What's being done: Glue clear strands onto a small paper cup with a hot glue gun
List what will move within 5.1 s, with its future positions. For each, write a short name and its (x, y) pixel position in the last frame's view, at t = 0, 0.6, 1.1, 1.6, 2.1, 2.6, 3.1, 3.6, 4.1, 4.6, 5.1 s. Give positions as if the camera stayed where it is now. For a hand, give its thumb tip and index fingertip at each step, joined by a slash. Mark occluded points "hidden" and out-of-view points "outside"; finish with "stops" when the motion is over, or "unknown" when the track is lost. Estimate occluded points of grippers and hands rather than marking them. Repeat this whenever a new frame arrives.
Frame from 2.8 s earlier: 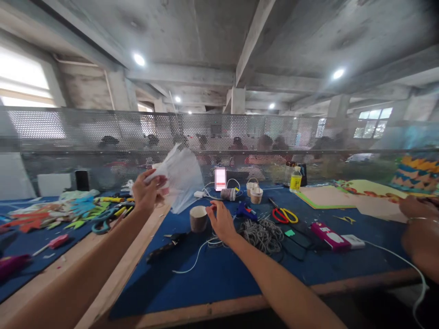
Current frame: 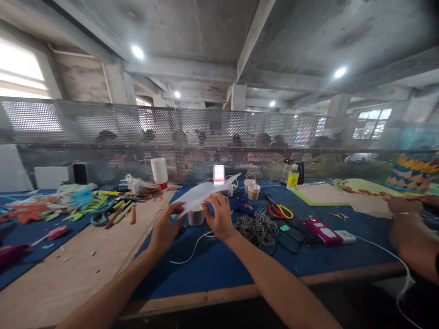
translucent sheet of clear strands: (200, 195) (197, 198) (198, 199) (197, 197) (196, 197) (196, 203) stops
left hand: (186, 212)/(183, 204) (173, 212)/(177, 206) (176, 210)/(177, 206) (176, 209)/(177, 206) (169, 211)/(173, 205) (168, 208)/(171, 203) (166, 205)/(167, 201) (162, 204)/(165, 201) (164, 209)/(167, 208) (170, 215)/(180, 209) (177, 219)/(175, 202)
right hand: (203, 204)/(202, 202) (189, 220)/(189, 217) (193, 213)/(194, 214) (197, 210)/(197, 209) (201, 206)/(200, 207) (187, 221)/(191, 220) (190, 219)/(189, 217) (190, 220)/(190, 217) (192, 218)/(191, 216) (192, 220)/(189, 216) (205, 206)/(202, 204)

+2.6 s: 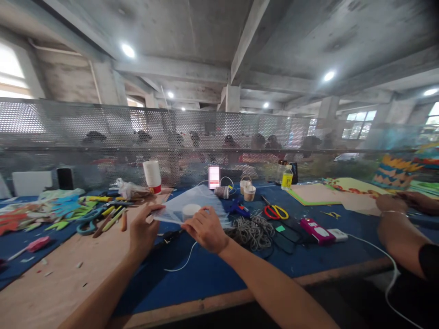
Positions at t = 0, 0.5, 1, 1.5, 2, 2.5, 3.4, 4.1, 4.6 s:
left hand: (162, 214)/(164, 208) (160, 210)/(161, 206) (155, 209)/(158, 206) (158, 215)/(161, 213) (164, 221)/(175, 214) (171, 225)/(169, 207) (175, 233)/(172, 209) (178, 237)/(177, 211) (180, 239)/(179, 212)
right hand: (182, 226)/(186, 225) (185, 224)/(184, 221) (185, 225)/(185, 221) (187, 223)/(185, 221) (187, 224)/(184, 221) (200, 210)/(197, 208) (217, 196)/(215, 195) (235, 195)/(232, 190) (266, 207)/(269, 205)

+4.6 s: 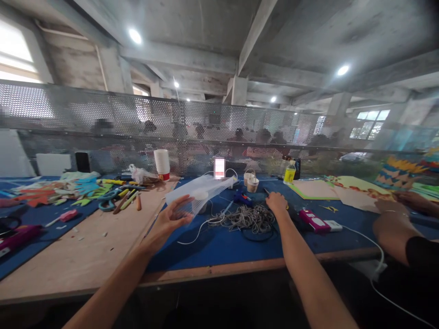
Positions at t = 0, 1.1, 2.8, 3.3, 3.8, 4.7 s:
translucent sheet of clear strands: (198, 193) (198, 194) (217, 195) (239, 157) (212, 236) (207, 243)
left hand: (192, 217)/(190, 195) (196, 221)/(199, 208) unknown
right hand: (268, 198)/(271, 197) (226, 187)/(223, 185) (255, 163)/(254, 167) (281, 148)/(288, 127) (215, 169)/(218, 170) (210, 184)/(212, 186)

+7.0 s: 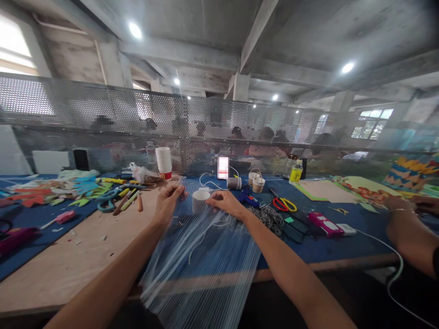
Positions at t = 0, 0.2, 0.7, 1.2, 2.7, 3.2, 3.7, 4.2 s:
translucent sheet of clear strands: (202, 258) (202, 258) (210, 256) (211, 261) (209, 261) (212, 263) (211, 261) (209, 260)
left hand: (186, 186)/(185, 192) (182, 184)/(181, 190) (187, 188)/(184, 193) (203, 202)/(200, 204) (203, 202)/(203, 196) (199, 201)/(198, 202) (199, 202)/(202, 194) (202, 204)/(201, 202)
right hand: (203, 202)/(209, 204) (204, 202)/(211, 202) (212, 198)/(216, 203) (202, 199)/(203, 195) (203, 202)/(202, 201) stops

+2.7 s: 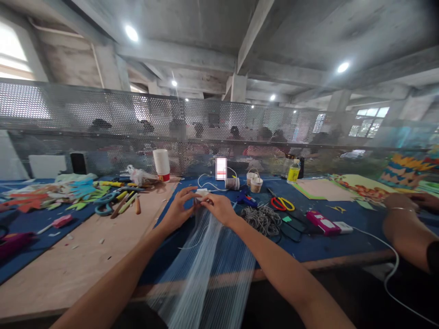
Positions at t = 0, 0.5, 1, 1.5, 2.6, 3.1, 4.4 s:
left hand: (200, 203)/(201, 197) (197, 202)/(196, 203) (197, 203)/(200, 195) (200, 205)/(199, 204) (191, 199)/(188, 201) (191, 197)/(187, 196) (204, 204)/(196, 196)

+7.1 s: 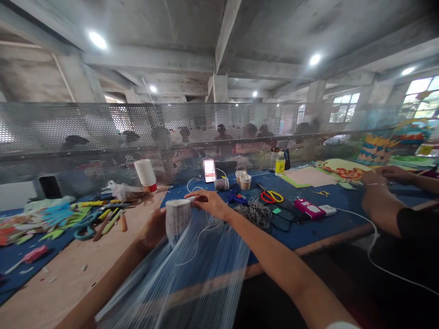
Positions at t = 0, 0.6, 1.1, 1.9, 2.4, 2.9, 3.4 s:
small paper cup wrapped in gray twine: (178, 218) (180, 213) (180, 211) (170, 208) (172, 210) (176, 212) (180, 211)
translucent sheet of clear strands: (187, 265) (191, 265) (187, 268) (177, 271) (181, 264) (185, 264) (186, 266)
left hand: (169, 209)/(180, 206) (179, 205)/(185, 204) (185, 209)/(189, 211) (169, 203)/(177, 199) (168, 205)/(175, 200) (173, 206)/(181, 201) (180, 206)/(186, 203)
right hand: (189, 205)/(186, 200) (189, 206)/(193, 203) (189, 209)/(191, 208) (177, 220)/(178, 218) (187, 202)/(187, 203) (188, 204)/(188, 203) (193, 203)/(194, 203)

